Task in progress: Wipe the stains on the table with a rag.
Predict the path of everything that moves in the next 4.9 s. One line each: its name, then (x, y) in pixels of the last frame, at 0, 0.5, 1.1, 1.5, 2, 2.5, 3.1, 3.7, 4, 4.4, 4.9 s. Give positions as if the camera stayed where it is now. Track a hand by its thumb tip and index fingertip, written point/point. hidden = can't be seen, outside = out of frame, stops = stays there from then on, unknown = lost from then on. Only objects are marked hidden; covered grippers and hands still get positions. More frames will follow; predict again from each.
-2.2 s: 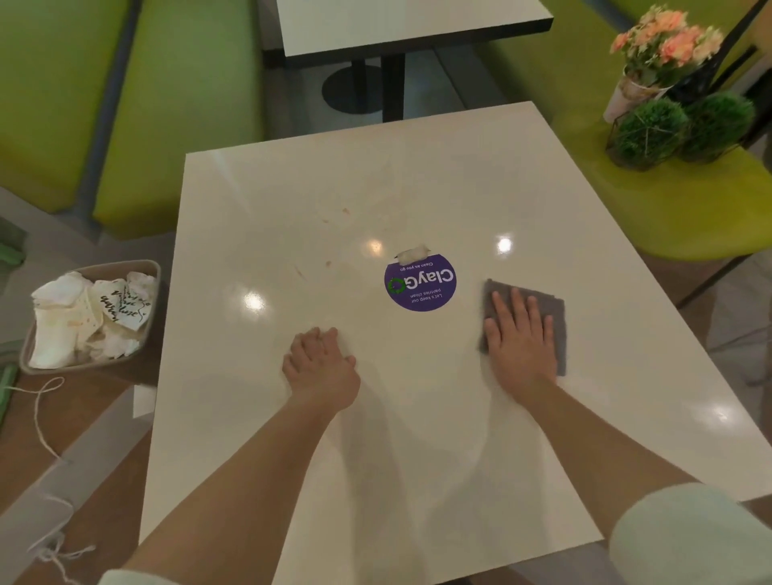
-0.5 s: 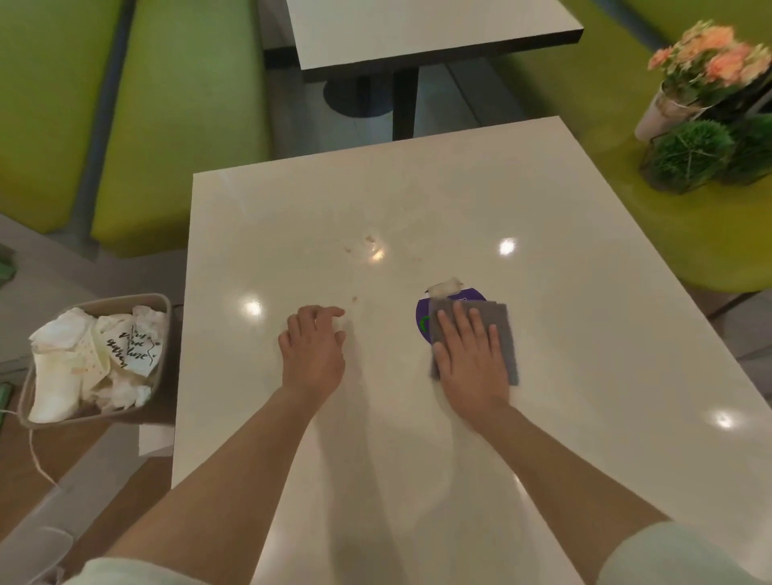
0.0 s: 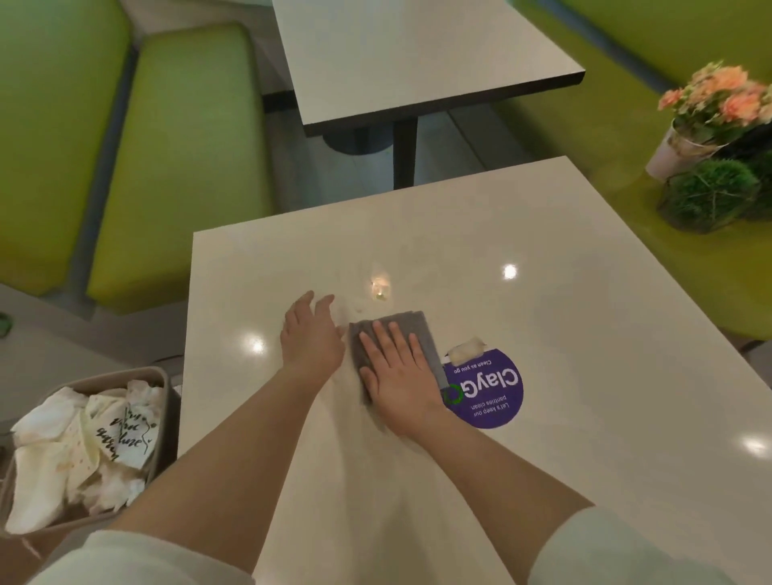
gray rag: (397, 357) (498, 284) (431, 284) (433, 271) (465, 256) (376, 257) (373, 232) (418, 208) (362, 216) (427, 204) (412, 220)
left hand: (339, 325)/(324, 293) (338, 315)/(317, 284) (338, 317)/(313, 284) (341, 321)/(318, 267) (342, 321)/(316, 269) (339, 321)/(317, 245) (337, 323)/(318, 241) (336, 325)/(320, 243) (336, 324)/(320, 239) (335, 323)/(318, 241) (338, 321)/(302, 263)
right hand: (366, 370)/(368, 344) (467, 283)/(469, 257) (404, 284)/(403, 259) (408, 265)/(414, 244) (441, 250)/(443, 229) (352, 258)/(348, 237) (347, 233)/(349, 209) (393, 204)/(399, 185) (340, 217)/(333, 201) (401, 203)/(404, 183) (390, 221)/(384, 203)

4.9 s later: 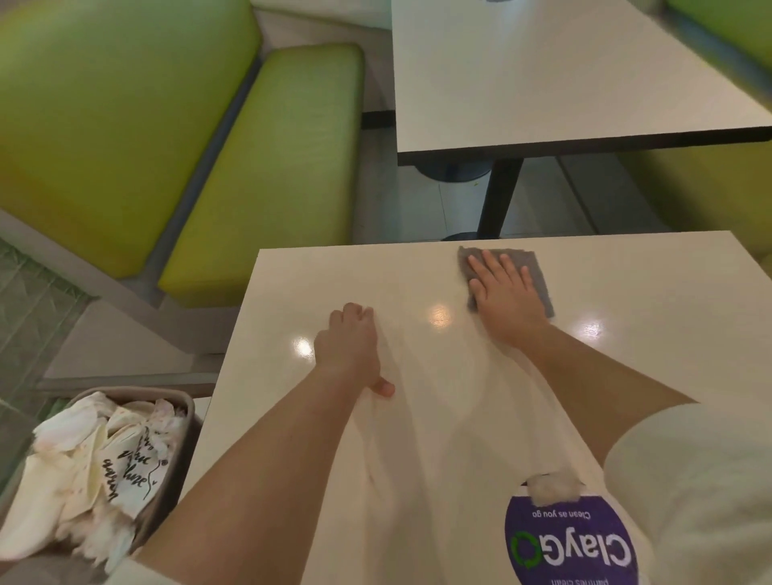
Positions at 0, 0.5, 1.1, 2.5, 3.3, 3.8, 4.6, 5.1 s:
gray rag: (505, 282) (458, 346) (446, 357) (405, 269) (405, 292) (280, 337) (271, 388) (312, 381)
left hand: (391, 391)/(364, 309) (396, 385)/(370, 321) (240, 338)/(261, 333) (244, 349)/(239, 347) (238, 348)/(232, 347) (229, 351)/(237, 344) (226, 380)/(234, 386) (212, 421)/(230, 394)
right hand: (478, 279)/(474, 254) (428, 346)/(421, 315) (427, 340)/(426, 318) (375, 256)/(387, 234) (375, 286)/(381, 261) (244, 341)/(247, 311) (230, 399)/(241, 361) (275, 380)/(281, 346)

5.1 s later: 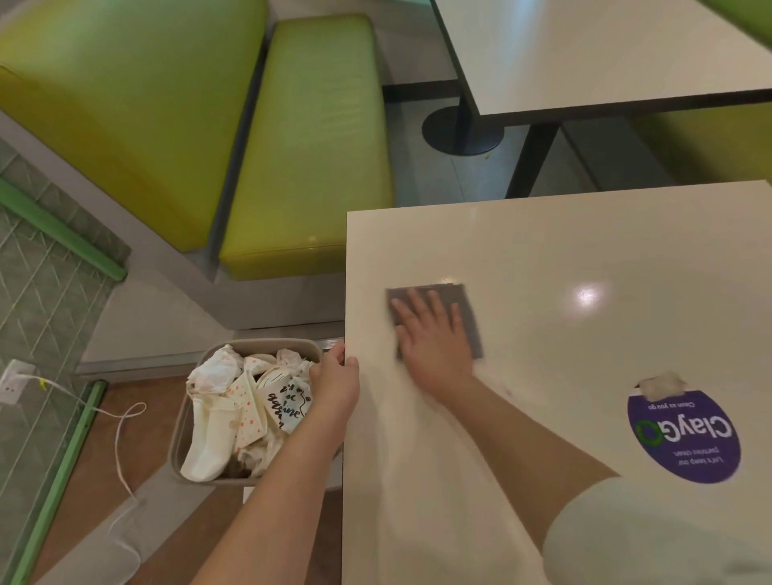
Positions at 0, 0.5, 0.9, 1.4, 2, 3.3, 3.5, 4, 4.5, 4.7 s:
gray rag: (434, 322) (515, 327) (458, 397) (596, 430) (447, 483) (515, 577) outside outside outside outside
left hand: (350, 361)/(353, 340) (346, 386)/(350, 361) (352, 388)/(339, 383) (353, 411)/(340, 410) (350, 434)/(350, 451) (326, 582)/outside outside outside outside outside
right hand: (403, 322)/(398, 294) (485, 326)/(476, 299) (422, 405)/(425, 365) (560, 429)/(556, 381) (412, 504)/(404, 454) outside/(465, 520) outside outside/(580, 572) outside outside

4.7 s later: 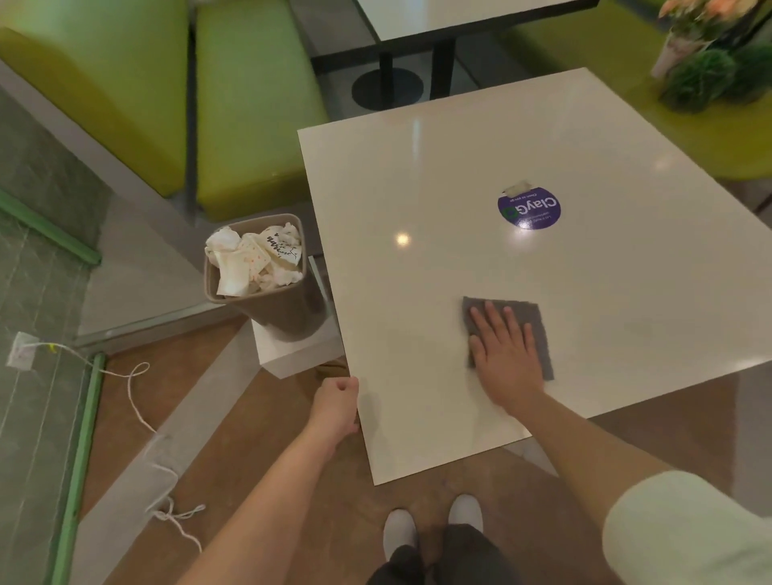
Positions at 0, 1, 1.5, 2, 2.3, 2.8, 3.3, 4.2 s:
gray rag: (508, 338) (432, 425) (585, 388) (515, 398) (621, 370) (623, 369) (635, 365) (422, 427)
left hand: (352, 379)/(356, 388) (372, 383)/(357, 389) (410, 397)/(346, 391) (448, 407)/(399, 385) (528, 414)/(485, 371) (546, 401)/(520, 376) (493, 416)/(488, 413) (355, 436)/(366, 453)
right hand: (481, 337)/(480, 309) (395, 438)/(400, 403) (547, 382)/(553, 349) (489, 440)/(478, 398) (604, 420)/(576, 369) (603, 416)/(577, 365) (607, 378)/(586, 341) (403, 465)/(380, 432)

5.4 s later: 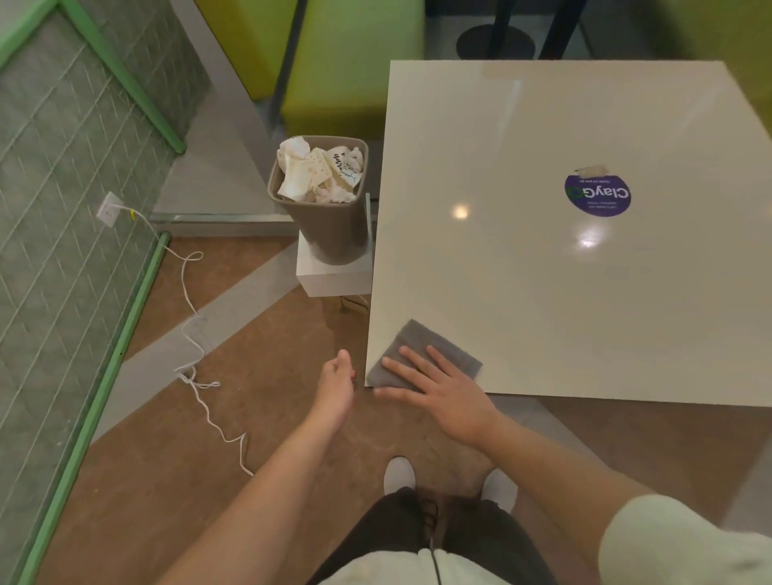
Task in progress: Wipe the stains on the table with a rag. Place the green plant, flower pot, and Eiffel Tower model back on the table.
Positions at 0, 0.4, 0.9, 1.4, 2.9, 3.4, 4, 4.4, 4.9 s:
gray rag: (422, 361) (449, 365) (557, 368) (619, 374) outside outside outside outside outside
left hand: (343, 348)/(351, 359) (364, 353)/(376, 378) (390, 363)/(371, 355) (566, 382)/(557, 366) (659, 289)/(662, 283) (694, 270)/(693, 265) outside outside outside
right hand: (425, 401)/(381, 378) (435, 399)/(404, 357) (528, 397)/(515, 353) (587, 396)/(569, 357) (741, 312)/(736, 294) outside outside outside outside

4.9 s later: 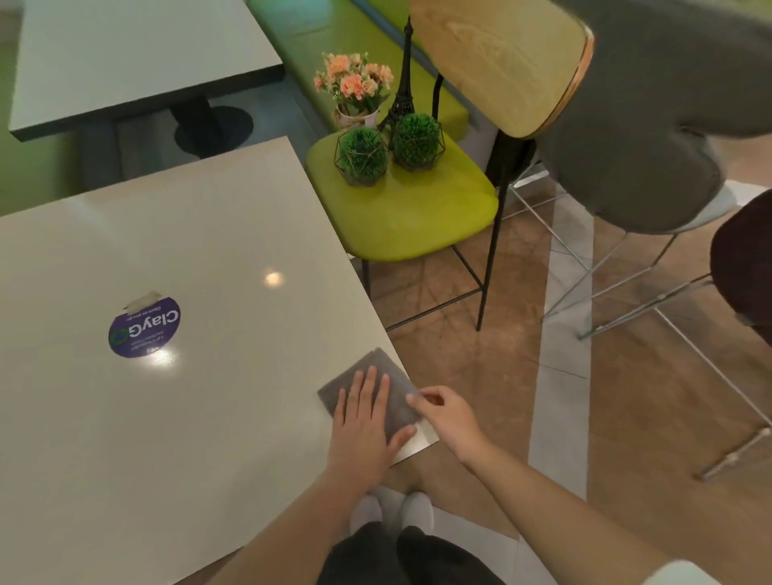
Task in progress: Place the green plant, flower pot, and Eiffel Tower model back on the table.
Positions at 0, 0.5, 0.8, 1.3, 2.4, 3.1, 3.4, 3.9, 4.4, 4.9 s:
gray rag: (373, 396) (389, 402) (416, 384) (514, 251) (438, 201) stops
green plant in geometric wire frame: (361, 157) (361, 157) (361, 157) (361, 157) (361, 157) (361, 157) (362, 157) (354, 164) (302, 192) (232, 242)
green plant in geometric wire frame: (417, 141) (417, 141) (417, 141) (417, 141) (417, 141) (417, 141) (417, 137) (414, 142) (401, 152) (311, 182)
left hand: (412, 421)/(383, 389) (386, 388)/(360, 350) (415, 368)/(382, 350) (502, 244)/(506, 261) (425, 201)/(410, 191) (366, 155)/(367, 172) (357, 140)/(337, 156) (346, 154)/(338, 162) (299, 186)/(292, 198) (229, 239)/(224, 255)
right hand: (409, 395)/(415, 397) (406, 411)/(426, 410) (434, 367)/(441, 366) (519, 224)/(510, 223) (457, 193)/(446, 180) (426, 165)/(422, 160) (406, 132)/(406, 128) (405, 137)/(417, 118) (388, 142)/(411, 115) (304, 174)/(305, 141)

